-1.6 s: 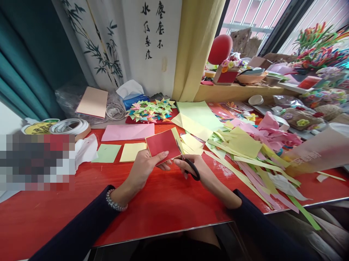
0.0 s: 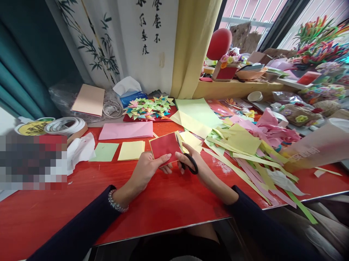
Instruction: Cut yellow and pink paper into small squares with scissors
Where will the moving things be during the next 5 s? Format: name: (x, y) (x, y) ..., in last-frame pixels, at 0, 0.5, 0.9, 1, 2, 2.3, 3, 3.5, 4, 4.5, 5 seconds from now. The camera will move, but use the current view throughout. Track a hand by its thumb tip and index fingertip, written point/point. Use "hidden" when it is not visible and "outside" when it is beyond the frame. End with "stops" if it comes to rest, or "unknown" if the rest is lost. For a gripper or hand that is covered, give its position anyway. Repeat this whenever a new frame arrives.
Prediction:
black-handled scissors: (187, 159) (188, 160) (189, 160) (188, 159) (190, 154) (204, 147) (207, 151) (205, 146) (202, 152) (205, 157) (212, 135)
red square paper template: (166, 148) (167, 149) (168, 151) (168, 151) (164, 148) (140, 133) (125, 127) (126, 127) (127, 128) (128, 128) (131, 130)
left hand: (171, 153)/(172, 165) (174, 155)/(173, 166) (175, 158)/(174, 169) (175, 158)/(174, 169) (170, 154)/(169, 162) (146, 140)/(143, 145) (132, 135)/(130, 137) (133, 136)/(131, 138) (134, 136)/(131, 139) (136, 136)/(133, 140) (139, 138)/(136, 141)
right hand: (174, 155)/(178, 141) (174, 154)/(179, 140) (175, 152)/(175, 152) (175, 153)/(183, 162) (182, 150)/(191, 163) (195, 155)/(212, 157) (204, 161)/(210, 151) (200, 154)/(207, 152) (201, 154)/(204, 152) (207, 152)/(199, 128) (219, 137)/(215, 124)

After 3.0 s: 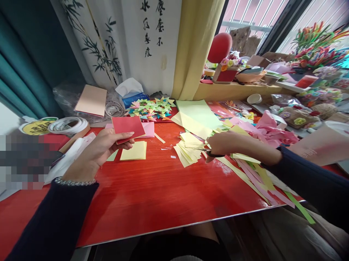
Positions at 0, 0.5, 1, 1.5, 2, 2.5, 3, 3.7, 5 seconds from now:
black-handled scissors: (208, 152) (206, 147) (203, 153) (206, 157) (213, 136) (189, 190) stops
red square paper template: (129, 128) (130, 128) (131, 128) (132, 128) (135, 130) (154, 140) (159, 144) (166, 136) (163, 166)
trimmed yellow paper squares: hidden hidden hidden hidden hidden (167, 139) (172, 138) (142, 139) (133, 149)
left hand: (135, 136)/(133, 137) (137, 136)/(134, 138) (137, 136)/(135, 139) (140, 137)/(136, 140) (142, 138)/(139, 142) (160, 147)/(156, 157) (164, 150)/(164, 155) (140, 139)/(138, 142) (133, 151)/(125, 152)
right hand: (205, 161)/(211, 152) (201, 155)/(208, 152) (202, 154)/(205, 152) (208, 152)/(200, 130) (220, 138)/(216, 126) (199, 194)/(185, 178) (163, 143)/(171, 146) (172, 137)/(173, 142) (140, 150)/(140, 148)

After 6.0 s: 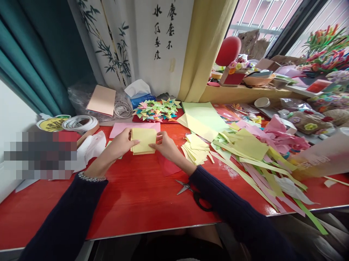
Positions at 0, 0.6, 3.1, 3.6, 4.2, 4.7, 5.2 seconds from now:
trimmed yellow paper squares: (143, 139) (150, 140) (145, 150) stops
stack of yellow paper squares: (143, 143) (150, 141) (144, 152) stops
pile of small yellow paper offcuts: (196, 149) (196, 149) (221, 133) (243, 134) (254, 132) stops
large pale yellow paper sheet: (198, 126) (198, 126) (198, 126) (198, 126) (198, 126) (198, 126) (193, 121)
left hand: (142, 138)/(139, 132) (146, 141)/(148, 126) unknown
right hand: (151, 144)/(156, 134) (156, 141)/(155, 137) (228, 137)/(212, 131) (254, 136)/(252, 133) (209, 156)/(199, 149) (209, 138)/(210, 139) (201, 130)/(200, 131)

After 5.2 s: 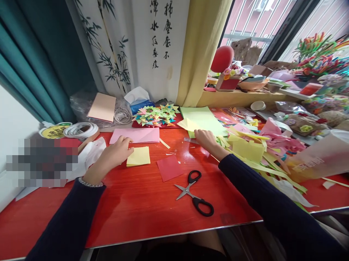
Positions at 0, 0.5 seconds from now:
large pale yellow paper sheet: (191, 125) (175, 141)
left hand: (132, 147)/(133, 142) (159, 145)/(158, 142)
right hand: (199, 135)/(198, 135) (190, 133)/(184, 128)

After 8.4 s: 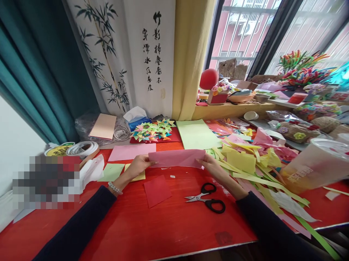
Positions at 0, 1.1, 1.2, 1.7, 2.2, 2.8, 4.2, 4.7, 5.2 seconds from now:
red square paper template: (158, 191) (158, 192) (158, 193) (163, 171) (165, 163) (161, 161) (163, 162) (162, 163) (156, 158)
long pink paper sheets: (177, 159) (188, 146) (188, 147) (184, 165) (183, 160) (181, 157) (182, 157) (181, 156) (176, 149)
left hand: (159, 162)/(161, 160) (157, 181)/(153, 173) (155, 189)/(150, 179) (156, 166)/(158, 164) (158, 162)/(153, 154) (158, 166)/(154, 166) (160, 168)/(154, 170) (159, 168)/(156, 166) (154, 164)/(153, 160)
right hand: (196, 158)/(192, 155) (209, 151)/(209, 150) (211, 151)/(211, 151) (202, 159)/(201, 161) (204, 157)/(202, 157) (203, 155)/(202, 155) (205, 155)/(204, 155) (205, 152)/(201, 150) (212, 201)/(202, 198)

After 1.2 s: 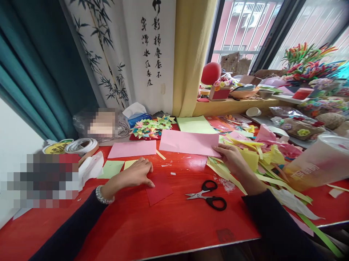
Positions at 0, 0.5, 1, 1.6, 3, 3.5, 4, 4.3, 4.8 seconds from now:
black-handled scissors: (206, 196) (206, 196) (206, 196) (206, 196) (206, 196) (206, 196) (202, 194) (192, 198) (175, 170)
red square paper template: (159, 190) (163, 168) (166, 160) (161, 158) (163, 160) (162, 160) (157, 155) (154, 151) (154, 149)
long pink paper sheets: (189, 144) (185, 162) (184, 157) (181, 154) (183, 154) (181, 153) (177, 146) (174, 139) (174, 135)
left hand: (155, 186)/(151, 176) (156, 163)/(159, 161) (158, 159)/(153, 151) (159, 163)/(154, 163) (160, 165)/(154, 167) (159, 165)/(156, 163) (154, 161)/(153, 157) (152, 157)/(152, 153) (151, 155)/(150, 151)
right hand: (213, 148)/(212, 148) (204, 156)/(203, 158) (205, 154)/(203, 154) (205, 152)/(203, 152) (206, 152)/(206, 152) (206, 149)/(202, 147) (214, 199)/(203, 196) (200, 209)/(190, 198) (175, 176)/(170, 167)

